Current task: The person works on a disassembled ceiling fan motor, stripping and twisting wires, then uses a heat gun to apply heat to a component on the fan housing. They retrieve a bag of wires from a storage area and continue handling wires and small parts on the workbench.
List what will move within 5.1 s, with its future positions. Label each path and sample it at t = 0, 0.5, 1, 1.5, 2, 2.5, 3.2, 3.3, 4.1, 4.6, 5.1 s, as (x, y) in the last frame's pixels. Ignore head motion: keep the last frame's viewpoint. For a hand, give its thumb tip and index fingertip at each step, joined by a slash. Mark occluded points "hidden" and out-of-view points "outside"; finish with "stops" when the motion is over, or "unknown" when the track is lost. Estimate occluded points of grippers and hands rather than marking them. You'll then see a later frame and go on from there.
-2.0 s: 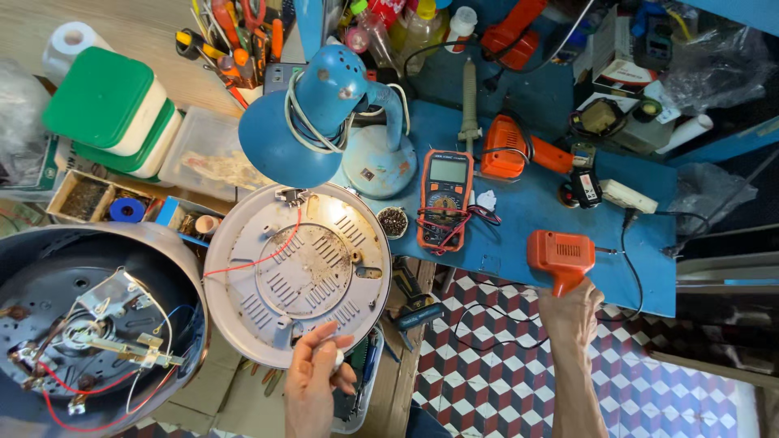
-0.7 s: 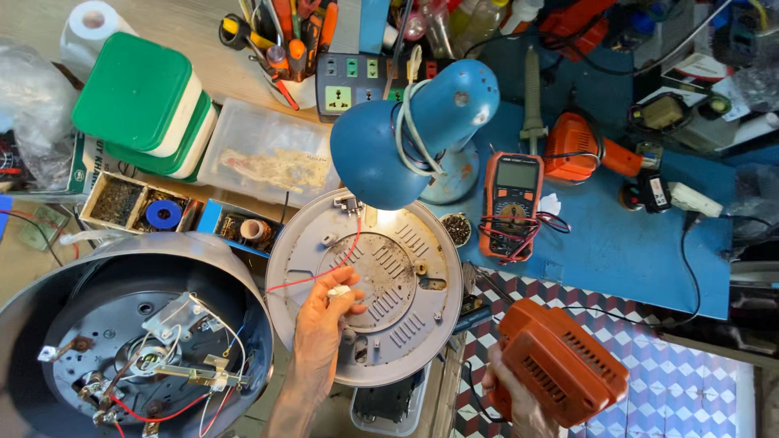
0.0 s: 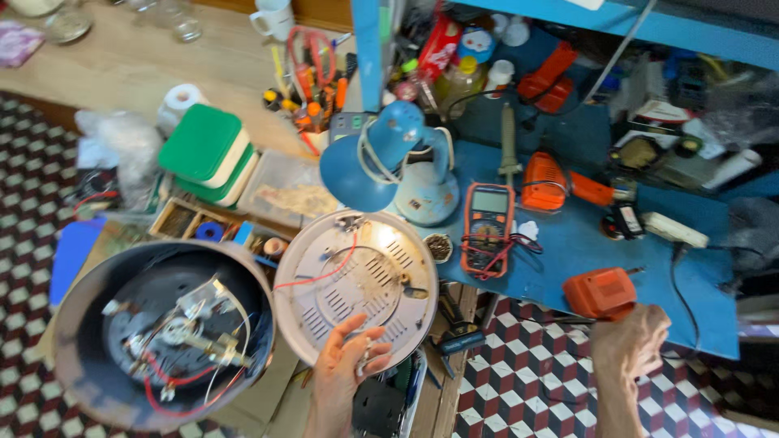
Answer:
orange soldering gun: (602, 296) (591, 283) (589, 295) stops
crumpled tissue wad: (363, 356) (385, 354) (438, 368) hidden hidden hidden (61, 301) (52, 274) hidden hidden (238, 428)
blue solder wire spool: (209, 231) (209, 231) (209, 231) (209, 231) (209, 231) (209, 231) (209, 231) (209, 231) (230, 240) (186, 223) (247, 420)
left hand: (362, 336)/(365, 318) (382, 345)/(390, 324) (438, 378)/(427, 339) (362, 409)/(378, 385) outside/(289, 437) outside/(231, 401) (32, 318)/(26, 308) (39, 288)/(41, 284) (225, 246)/(231, 231) (193, 234)/(189, 209) (218, 402)/(259, 406)
right hand: (605, 329)/(637, 317) (583, 303)/(615, 279) (491, 346)/(458, 319) outside/(377, 410) outside (232, 405)/(238, 364) (176, 319)/(192, 296) (188, 298)/(206, 278) (235, 356)/(257, 338) (226, 407)/(247, 384) outside

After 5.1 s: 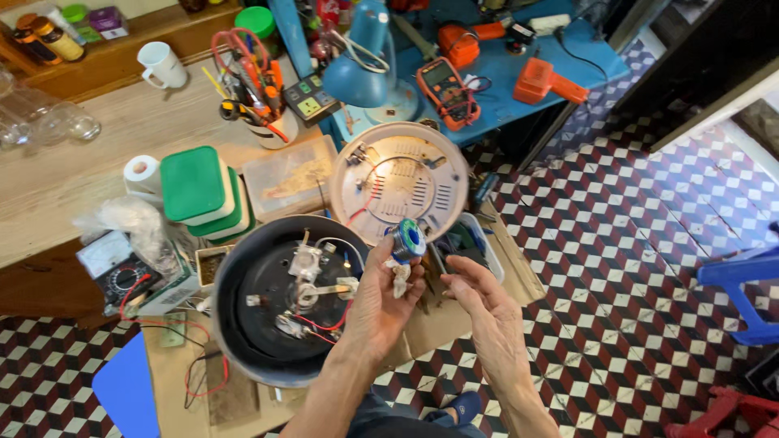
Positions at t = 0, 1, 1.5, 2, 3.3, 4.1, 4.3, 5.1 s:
crumpled tissue wad: (399, 279) (396, 165) stops
blue solder wire spool: (408, 240) (406, 189) (422, 172) (436, 155) (435, 174) (443, 181) (442, 184) (443, 243)
left hand: (382, 241)/(403, 245) (385, 207)/(394, 215) (425, 197)/(405, 161) (443, 171)/(413, 152) (439, 172)/(417, 156) (444, 178)/(437, 163) (442, 179)/(441, 166) (448, 242)/(447, 232)
right hand: (459, 284)/(450, 263) (443, 186)/(428, 187) (440, 177)/(428, 161) (453, 159)/(432, 148) (447, 158)/(446, 150) (450, 144)/(437, 144) (456, 138)/(441, 141) (464, 153)/(448, 159)

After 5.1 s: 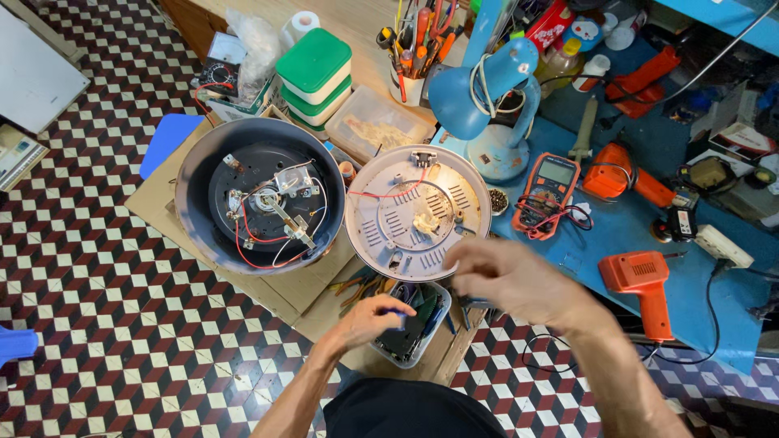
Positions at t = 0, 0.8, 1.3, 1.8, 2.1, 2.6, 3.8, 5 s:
orange soldering gun: (638, 276) (638, 276) (638, 276) (638, 276) (632, 271) (620, 319) (453, 174) (451, 169)
blue solder wire spool: (397, 319) (309, 201) (372, 116) (377, 136) stops
left hand: (397, 324)/(410, 317) (356, 110)/(366, 110) (378, 100)/(379, 107) (384, 151)/(381, 150) (374, 160)/(370, 159) (388, 178)/(393, 174) (407, 187)/(404, 185) (407, 191)/(405, 189)
right hand: (458, 284)/(447, 272) (532, 245)/(528, 225) (577, 367)/(579, 356) (639, 329)/(692, 316) (635, 329)/(664, 306) (592, 349)/(619, 341) (436, 231)/(438, 235) (436, 226)/(438, 230)

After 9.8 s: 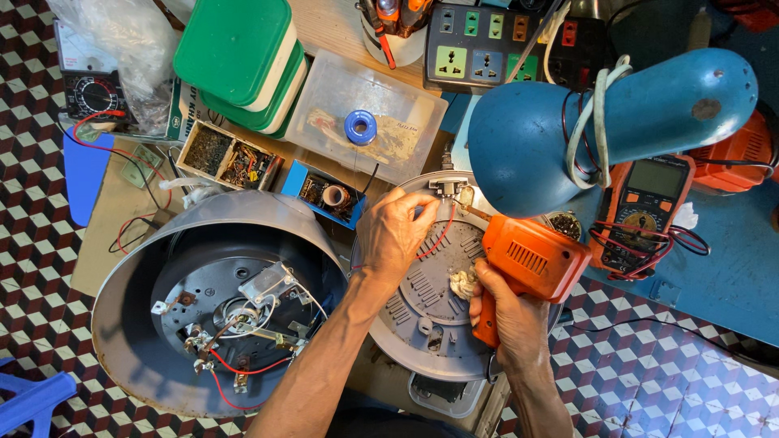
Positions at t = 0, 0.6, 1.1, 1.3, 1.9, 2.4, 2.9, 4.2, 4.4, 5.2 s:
orange soldering gun: (532, 260) (533, 260) (548, 277) (571, 302) (666, 377) outside (758, 310) stops
left hand: (436, 206)/(432, 203) (437, 206)/(433, 204) (423, 208)/(418, 208) (416, 207)/(409, 207) (382, 177)/(375, 172) (372, 184)/(364, 180) (354, 189)/(342, 185) (337, 214)/(324, 209) (351, 215)/(341, 208) (392, 218)/(387, 211)
right hand: (482, 266)/(480, 264) (482, 266)/(481, 264) (495, 276)/(492, 269) (514, 294)/(509, 282) (572, 347)/(566, 332) (743, 350)/outside (630, 347)/(668, 349) (533, 356)/(560, 337) (546, 354)/(574, 333) (585, 367)/(621, 355)

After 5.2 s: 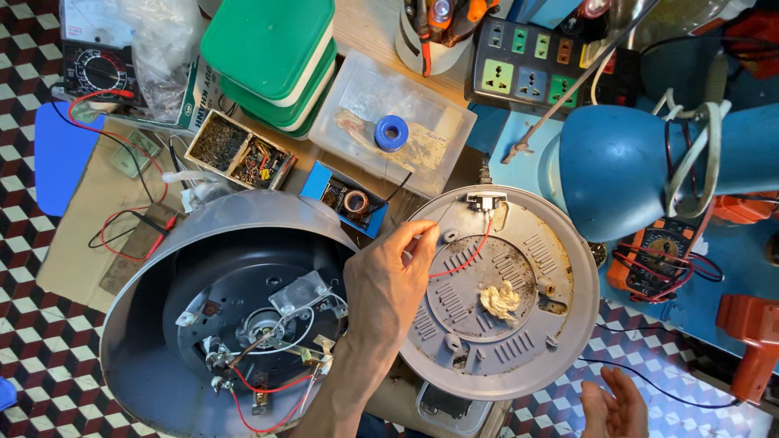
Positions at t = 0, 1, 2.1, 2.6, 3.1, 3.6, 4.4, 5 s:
round vented base cover: (493, 292) (493, 292) (465, 290) (412, 274) (403, 273) (404, 273) (451, 271) (459, 284)
left hand: (436, 233)/(429, 225) (429, 282)/(405, 245) (384, 352)/(386, 328) (360, 355)/(367, 344) (357, 355)/(364, 345) (363, 355)/(367, 341) (407, 379)/(401, 362) (427, 150)/(434, 141)
right hand: (587, 385)/(619, 374) (585, 360)/(567, 349) (559, 350)/(534, 321) (563, 384)/(533, 335) (561, 379)/(532, 334) (561, 388)/(531, 333) (505, 333)/(506, 313) (574, 414)/(587, 414)

